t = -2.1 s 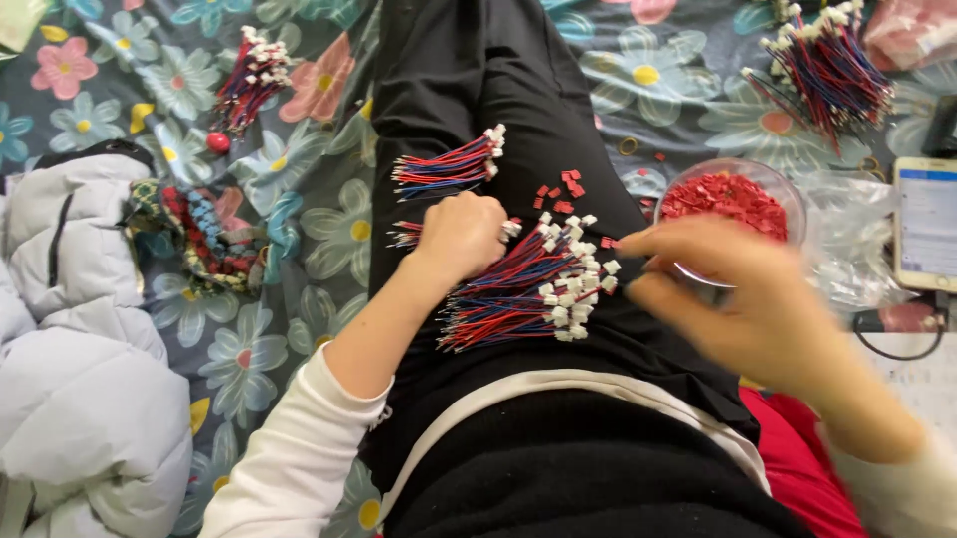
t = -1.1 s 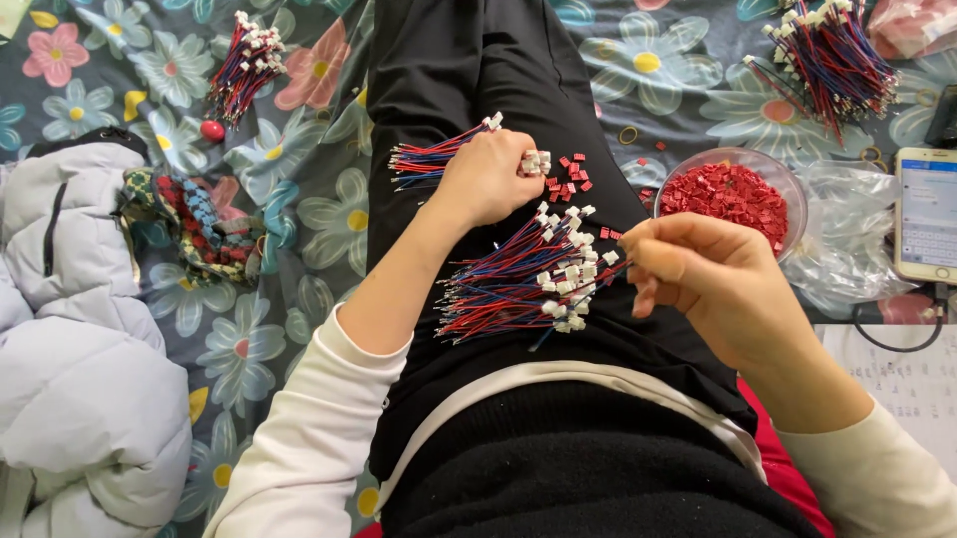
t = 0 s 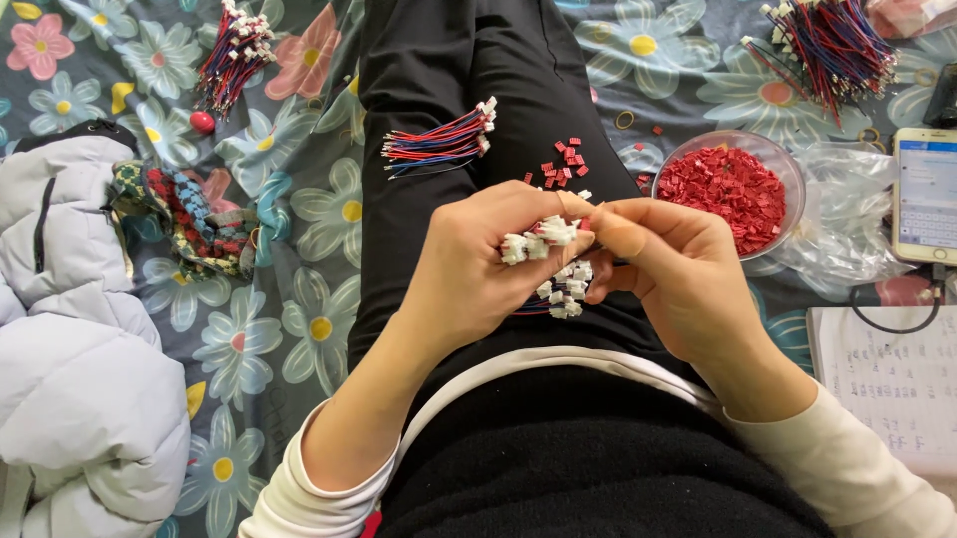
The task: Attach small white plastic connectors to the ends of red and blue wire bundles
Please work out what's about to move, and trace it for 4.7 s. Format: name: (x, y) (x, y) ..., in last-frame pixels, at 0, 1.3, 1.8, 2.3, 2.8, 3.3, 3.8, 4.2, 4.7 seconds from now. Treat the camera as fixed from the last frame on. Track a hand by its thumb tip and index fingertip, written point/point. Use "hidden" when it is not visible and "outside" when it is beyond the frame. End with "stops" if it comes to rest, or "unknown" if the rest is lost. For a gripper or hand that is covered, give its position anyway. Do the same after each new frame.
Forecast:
bunch of red and blue wires with white connectors: (535, 241) (525, 272) (432, 182) (518, 164) (535, 240) (532, 243) (525, 262) (527, 274) (525, 277)
single red and blue wire with white connector: hidden hidden hidden (519, 254) (565, 247) (574, 230) (547, 241) (537, 247) (537, 251)
left hand: (585, 241)/(594, 221) (564, 267)/(575, 245) (469, 191)/(481, 178) (513, 170)/(510, 173) (543, 246)/(566, 221) (548, 248)/(574, 214) (548, 263)/(562, 231) (545, 264)/(563, 231) (536, 263)/(560, 237)
right hand: (608, 227)/(585, 227) (584, 248)/(577, 260) (520, 293)/(527, 277) (570, 254)/(562, 250) (583, 232)/(568, 230) (589, 231)/(581, 234) (591, 232)/(571, 209) (588, 241)/(583, 261) (576, 243)/(566, 259)

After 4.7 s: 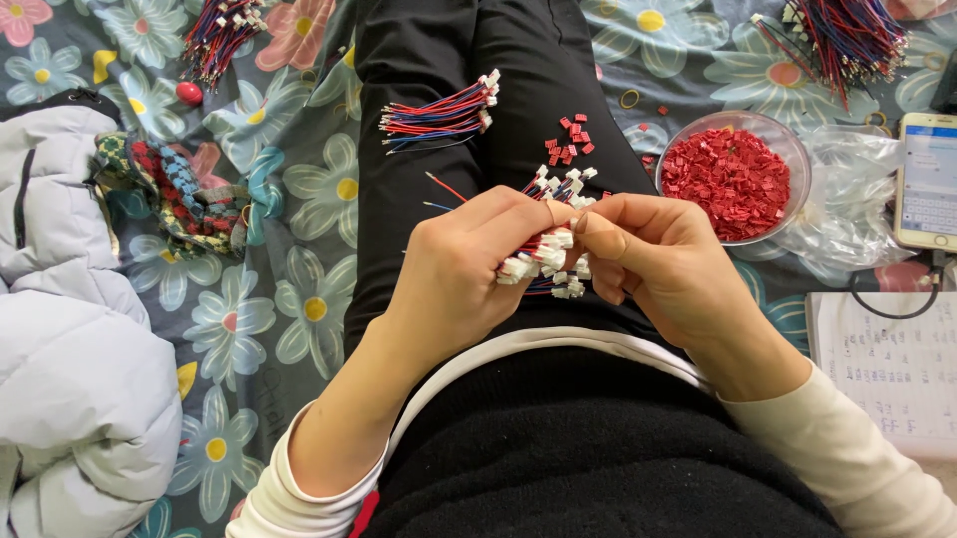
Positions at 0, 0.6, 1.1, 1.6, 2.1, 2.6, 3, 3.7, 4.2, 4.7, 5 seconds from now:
bunch of red and blue wires with white connectors: (534, 257) (493, 218) (462, 109) (520, 124) (527, 131) (535, 133) (582, 219) (569, 231) (571, 241) (557, 225) (497, 213)
single red and blue wire with white connector: hidden hidden hidden (582, 269) (593, 258) (575, 262) (616, 212) (612, 215) (611, 220) (601, 209) hidden
left hand: (546, 243)/(572, 215) (540, 232)/(549, 192) (487, 114)/(506, 110) (546, 141)/(506, 146) (543, 142)/(527, 144) (563, 143)/(542, 148) (601, 220)/(617, 199) (594, 240)/(614, 221) (595, 240)/(616, 227) (593, 240)/(614, 194) (548, 229)/(569, 213)
right hand: (587, 223)/(574, 240) (574, 271)/(565, 254) (580, 283)/(591, 280) (628, 273)/(624, 264) (636, 251)/(618, 237) (629, 209)/(612, 212) (636, 216)/(606, 214) (633, 213)/(616, 213) (625, 223)/(606, 224) (608, 222)/(597, 234) (551, 277)/(548, 268)

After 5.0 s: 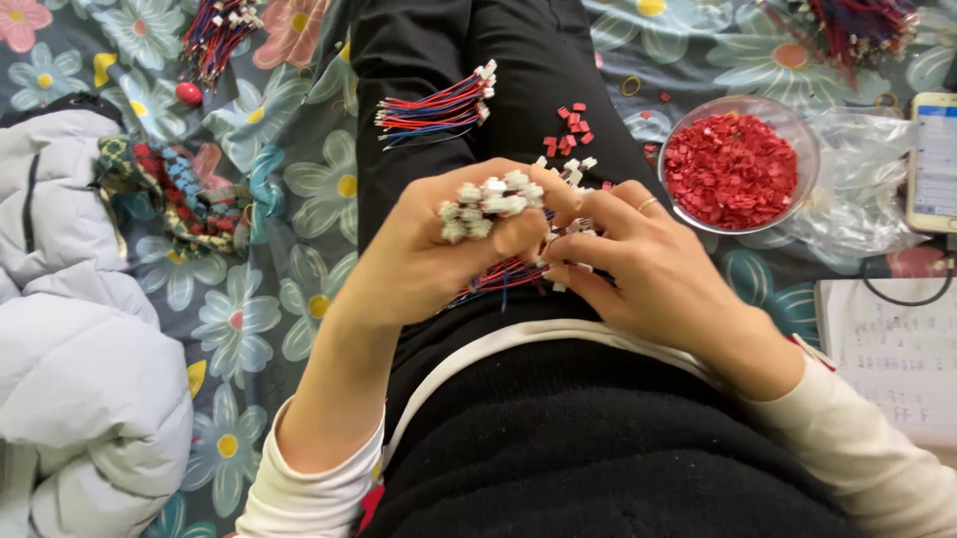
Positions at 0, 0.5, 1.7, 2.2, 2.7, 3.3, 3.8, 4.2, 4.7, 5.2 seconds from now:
bunch of red and blue wires with white connectors: (487, 206) (533, 114) (570, 214) (536, 209) (546, 222) (538, 219) (519, 229) (512, 213) (474, 210) (416, 129)
single red and blue wire with white connector: hidden hidden (604, 194) (591, 214) (583, 208) (582, 221) (571, 231) (564, 249) hidden hidden
left hand: (539, 221)/(562, 204) (549, 137)/(538, 128) (582, 213)/(604, 188) (582, 223)/(589, 203) (564, 227)/(590, 214) (581, 235)/(581, 228) (564, 240)/(572, 233) (557, 242)/(554, 228) (508, 228)/(509, 215) (447, 144)/(440, 125)
right hand: (549, 269)/(545, 261) (554, 271)/(551, 265) (615, 196)/(595, 203) (617, 203)/(598, 205) (608, 208)/(583, 225) (601, 221)/(573, 232) (591, 223)/(571, 245) (576, 234)/(557, 238) (543, 247)/(534, 225) (528, 261)/(527, 253)

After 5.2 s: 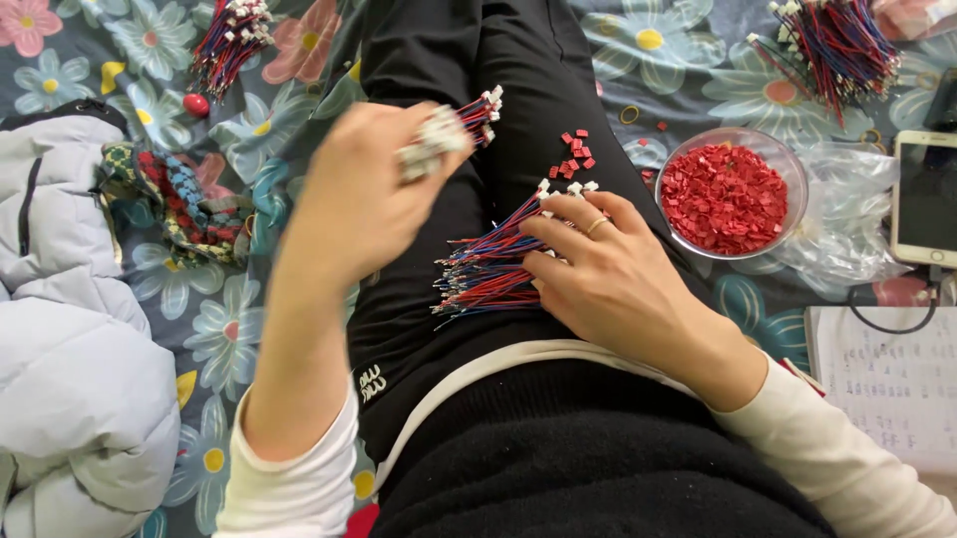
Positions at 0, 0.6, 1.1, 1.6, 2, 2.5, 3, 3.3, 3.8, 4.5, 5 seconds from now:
bunch of red and blue wires with white connectors: (434, 143) (557, 152) (558, 153) (565, 197) (553, 213) (540, 236) (542, 252) (541, 252) (519, 233) (456, 218) (417, 157)
single red and blue wire with white connector: hidden (558, 242) (551, 231) (598, 199) (591, 211) (582, 224) (584, 227) (584, 231) hidden hidden hidden
left hand: (463, 158)/(456, 140) (537, 163)/(533, 168) (545, 162)/(535, 160) (585, 210)/(584, 198) (580, 221)/(585, 202) (561, 247)/(566, 218) (554, 246)/(586, 222) (562, 246)/(582, 232) (563, 234)/(575, 207) (516, 209)/(521, 187) (466, 147)/(469, 135)
right hand: (536, 274)/(535, 267) (581, 237)/(557, 225) (582, 224)/(566, 219) (609, 203)/(589, 219) (612, 216)/(589, 214) (598, 225)/(583, 217) (600, 226)/(594, 246) (598, 235)/(594, 250) (770, 160)/(728, 176) outside outside

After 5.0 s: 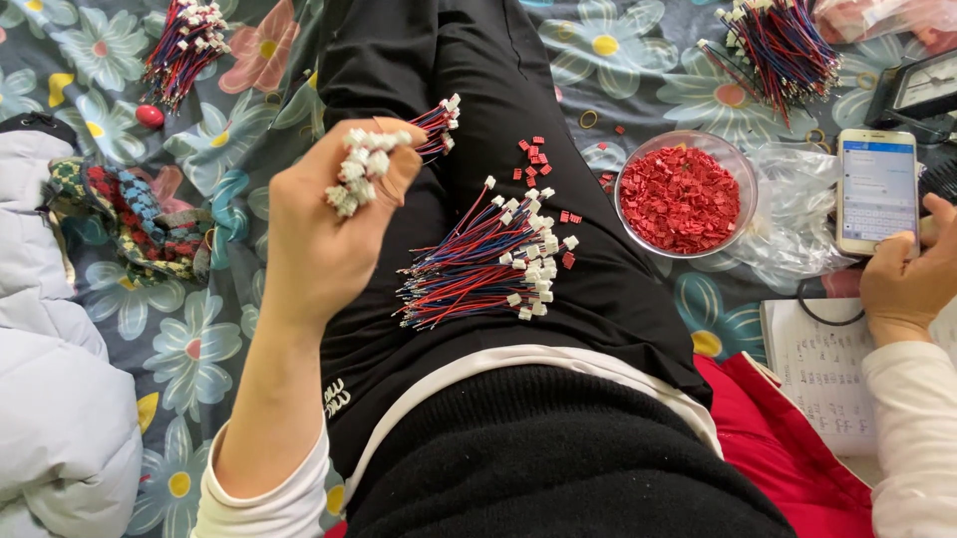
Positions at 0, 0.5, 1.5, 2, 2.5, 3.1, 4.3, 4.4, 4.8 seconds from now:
bunch of red and blue wires with white connectors: (363, 167) (407, 190) (415, 193) stops
left hand: (413, 156)/(417, 143) (395, 197)/(417, 171) (403, 206)/(419, 178) stops
right hand: (905, 237)/(930, 199) (899, 252)/(947, 195) (887, 258)/outside (878, 255)/(944, 192) (888, 244)/outside (889, 243)/outside (897, 256)/outside stops

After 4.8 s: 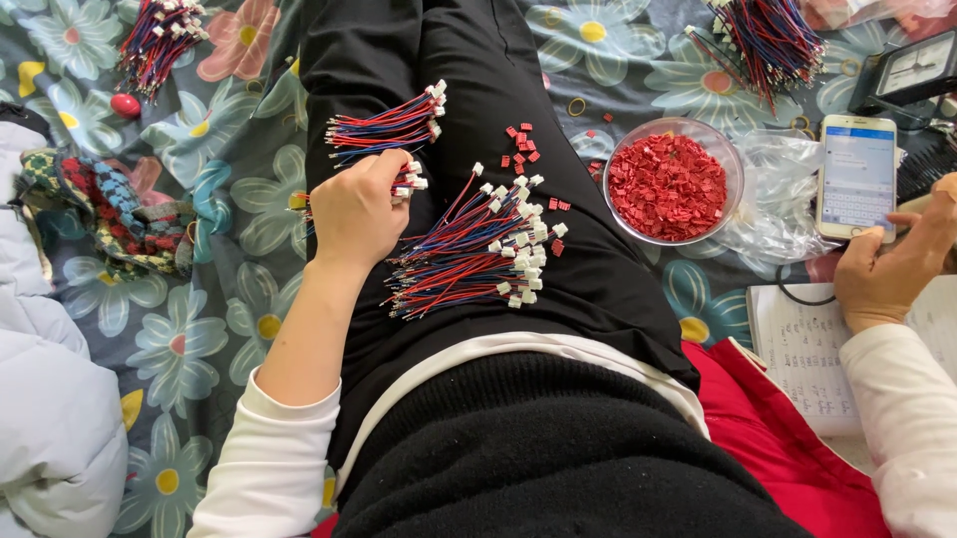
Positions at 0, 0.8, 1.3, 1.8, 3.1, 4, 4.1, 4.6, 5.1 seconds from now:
bunch of red and blue wires with white connectors: (404, 181) (498, 149) (489, 144) (555, 238) (503, 262) (515, 277) (515, 279) (514, 282) (418, 188)
single red and blue wire with white connector: hidden hidden (560, 234) (601, 205) (544, 233) (558, 242) (557, 241) (548, 259) hidden
left hand: (387, 192)/(403, 167) (513, 162)/(500, 155) (506, 169)/(502, 151) (569, 215)/(573, 196) (520, 258)/(537, 223) (513, 258)/(551, 237) (527, 256)/(550, 238) (526, 260)/(538, 253) (447, 197)/(456, 197)
right hand: (876, 236)/(939, 180) (602, 209)/(592, 195) (583, 237)/(582, 216) (597, 231)/(584, 209) (554, 237)/(539, 247) (568, 247)/(550, 244) (571, 246)/(553, 248) (568, 253)/(557, 265) (601, 191)/(577, 189)

